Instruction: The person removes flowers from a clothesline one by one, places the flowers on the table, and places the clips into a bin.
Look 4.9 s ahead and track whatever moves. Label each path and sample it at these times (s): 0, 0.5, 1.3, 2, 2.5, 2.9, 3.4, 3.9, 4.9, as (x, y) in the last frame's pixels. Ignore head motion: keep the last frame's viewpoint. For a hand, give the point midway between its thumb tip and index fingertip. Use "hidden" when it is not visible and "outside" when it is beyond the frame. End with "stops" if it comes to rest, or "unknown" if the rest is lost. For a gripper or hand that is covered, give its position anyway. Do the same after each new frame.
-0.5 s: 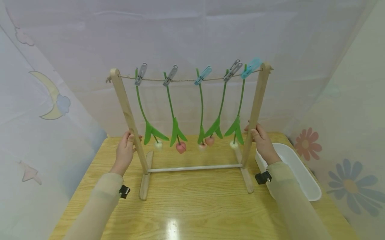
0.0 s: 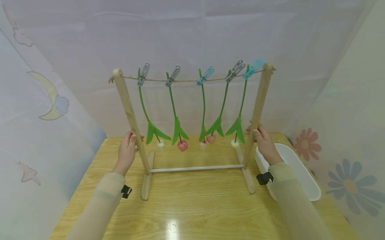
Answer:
left hand: (140, 133) (140, 133) (140, 134) (140, 134) (141, 134) (140, 133) (132, 141) (128, 145) (135, 128)
right hand: (255, 127) (255, 127) (255, 126) (255, 127) (257, 127) (256, 127) (264, 128) (268, 130) (247, 125)

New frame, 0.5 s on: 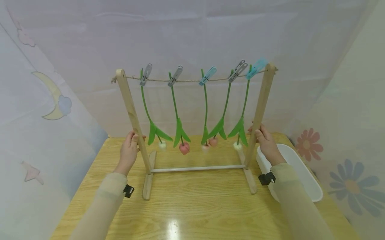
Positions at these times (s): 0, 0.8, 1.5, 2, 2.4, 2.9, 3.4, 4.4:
left hand: (142, 133) (142, 134) (142, 134) (143, 134) (142, 133) (134, 141) (130, 145) (138, 128)
right hand: (256, 127) (257, 126) (257, 127) (259, 127) (258, 128) (266, 128) (270, 130) (249, 125)

